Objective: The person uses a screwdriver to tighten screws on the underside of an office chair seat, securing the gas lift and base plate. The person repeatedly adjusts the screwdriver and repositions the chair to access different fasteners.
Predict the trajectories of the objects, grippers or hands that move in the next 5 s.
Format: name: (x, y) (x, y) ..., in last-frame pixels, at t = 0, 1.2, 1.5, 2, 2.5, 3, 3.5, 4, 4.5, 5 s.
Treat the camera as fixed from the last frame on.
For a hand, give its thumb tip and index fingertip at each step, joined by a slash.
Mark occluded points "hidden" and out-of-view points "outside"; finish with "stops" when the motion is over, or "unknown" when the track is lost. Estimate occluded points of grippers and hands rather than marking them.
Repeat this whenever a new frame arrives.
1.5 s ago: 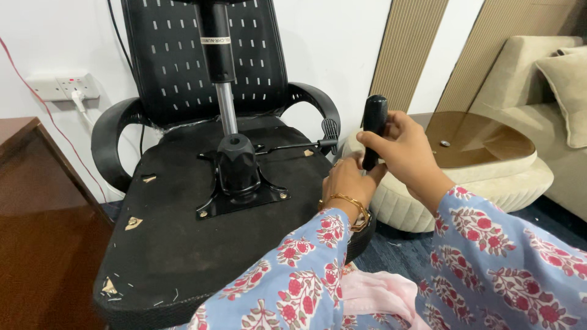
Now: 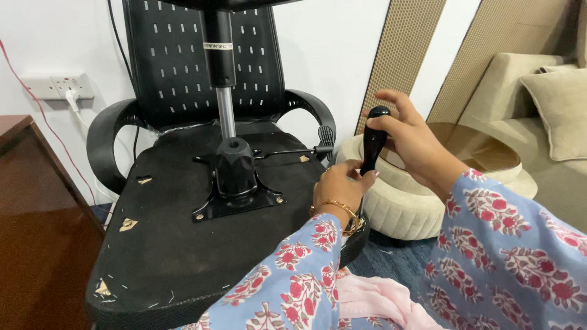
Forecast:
black-handled screwdriver: (372, 148) (383, 165) (387, 165) (385, 165) (380, 165) (387, 163) (381, 164) (380, 165) (384, 163) (379, 163)
left hand: (378, 175)/(365, 170) (360, 219)/(356, 211) stops
right hand: (370, 121)/(372, 99) (389, 142)/(388, 131) (381, 144)/(389, 118) (392, 143)/(395, 131) (382, 135)/(407, 134) (385, 137)/(392, 122) (383, 141)/(390, 131) (383, 140)/(406, 136) (381, 144)/(397, 120) (381, 143)/(379, 118)

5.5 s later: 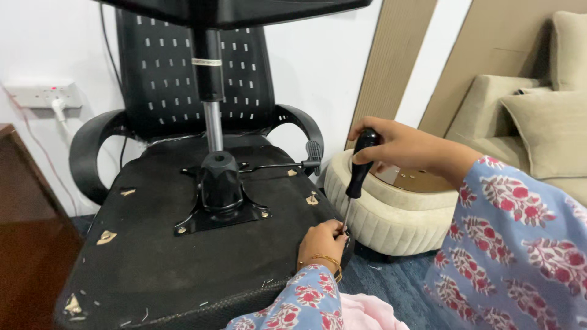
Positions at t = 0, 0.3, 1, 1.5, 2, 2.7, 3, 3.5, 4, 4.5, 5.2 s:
black-handled screwdriver: (358, 179) (363, 178) (341, 173) (321, 149) (159, 174) (109, 204) (121, 199) (121, 204) (119, 222) (123, 230) (136, 183)
left hand: (346, 235)/(344, 227) (348, 235)/(346, 228) (356, 223)/(349, 222) (341, 216)/(332, 212) (164, 242)/(161, 229) (130, 263)/(121, 256) (144, 251)/(136, 245) (152, 253)/(140, 246) (144, 266)/(120, 249) (131, 277)/(90, 255) (138, 238)/(129, 228)
right hand: (358, 161)/(356, 147) (356, 153)/(370, 137) (321, 157)/(334, 144) (304, 122)/(324, 117) (139, 138)/(166, 128) (92, 171)/(115, 160) (105, 170)/(130, 156) (107, 188)/(134, 176) (106, 213)/(125, 193) (119, 220)/(133, 199) (134, 161)/(155, 151)

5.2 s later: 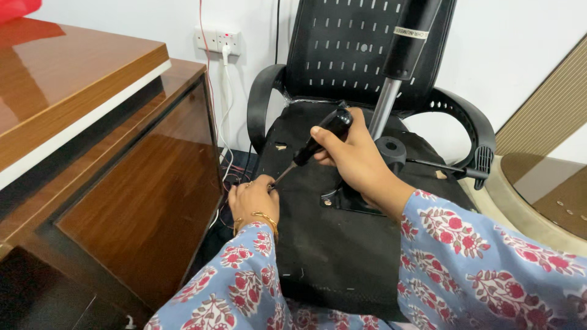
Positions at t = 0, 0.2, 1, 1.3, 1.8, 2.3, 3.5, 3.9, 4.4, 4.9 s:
black-handled screwdriver: (308, 150) (305, 146) (287, 134) (292, 134) (276, 133) (276, 126) (280, 130) (279, 135) (285, 134) (287, 137)
left hand: (276, 193)/(271, 181) (274, 188)/(268, 181) (269, 188)/(268, 185) (268, 186)/(268, 185) (276, 184)/(270, 182) (282, 156)/(275, 159) (274, 187)/(273, 182) stops
right hand: (317, 130)/(331, 123) (308, 128)/(322, 120) (288, 114)/(303, 106) (294, 111)/(308, 105) (265, 119)/(286, 99) (267, 119)/(272, 89) (272, 106)/(277, 80) (282, 122)/(291, 101) (292, 115)/(298, 99) (288, 115)/(305, 108)

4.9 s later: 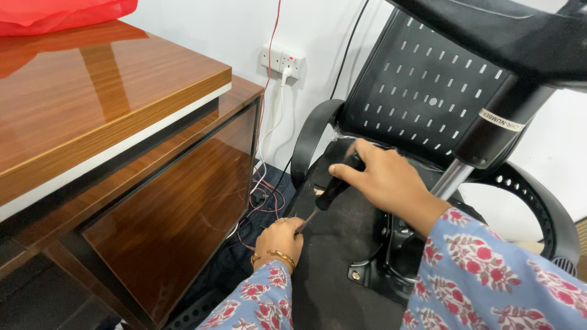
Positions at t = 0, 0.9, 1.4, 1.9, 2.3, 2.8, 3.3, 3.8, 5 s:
black-handled screwdriver: (330, 192) (329, 192) (335, 197) (331, 198) (332, 198) (338, 200) (337, 206) (341, 207) (329, 204)
right hand: (339, 173)/(357, 166) (341, 187)/(346, 160) (348, 188)/(348, 169) (348, 186)/(349, 166) (334, 176)/(354, 161) (350, 197)/(357, 164) (352, 207)/(360, 172) (350, 206)/(352, 174) (343, 192)/(367, 187)

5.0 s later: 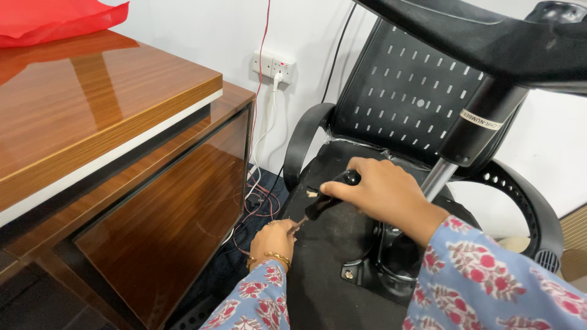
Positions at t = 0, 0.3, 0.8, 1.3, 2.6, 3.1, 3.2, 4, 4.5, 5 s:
black-handled screwdriver: (321, 204) (326, 207) (326, 212) (334, 204) (325, 205) (325, 204) (327, 202) (322, 200) (317, 191) (318, 189)
left hand: (293, 233)/(295, 229) (294, 233)/(295, 224) (291, 235)/(293, 225) (289, 233)/(291, 222) (290, 235)/(294, 224) (304, 228)/(303, 224) (304, 228)/(303, 224) (299, 226)/(300, 221) (296, 226)/(297, 218) (298, 225)/(300, 216)
right hand: (333, 192)/(357, 187) (347, 210)/(338, 182) (343, 210)/(359, 192) (356, 204)/(356, 186) (345, 204)/(344, 182) (333, 196)/(348, 172) (337, 193)/(346, 164) (337, 183)/(347, 165) (329, 177)/(339, 157) (331, 175)/(329, 149)

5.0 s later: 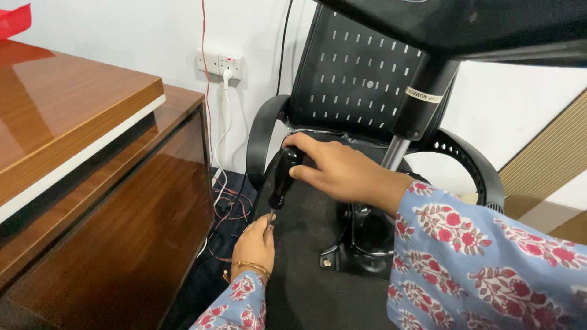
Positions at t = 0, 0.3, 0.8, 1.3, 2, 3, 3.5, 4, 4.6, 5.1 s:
black-handled screwdriver: (281, 188) (286, 188) (278, 190) (274, 191) (269, 191) (282, 192) (287, 192) (291, 195) (294, 203) (293, 202)
left hand: (270, 225)/(271, 216) (273, 225)/(272, 217) (275, 225)/(269, 218) (273, 219)/(268, 223) (274, 216)/(269, 220) (269, 220)/(264, 223) (279, 220)/(268, 216) (281, 215)/(276, 215) (271, 228)/(273, 219) (266, 228)/(270, 216)
right hand: (291, 172)/(286, 146) (290, 168)/(309, 153) (281, 171)/(288, 153) (278, 172)/(279, 151) (278, 174)/(276, 149) (284, 173)/(305, 165) (290, 179)/(306, 165) (303, 183)/(308, 157) (296, 190)/(316, 168) (296, 186)/(327, 177)

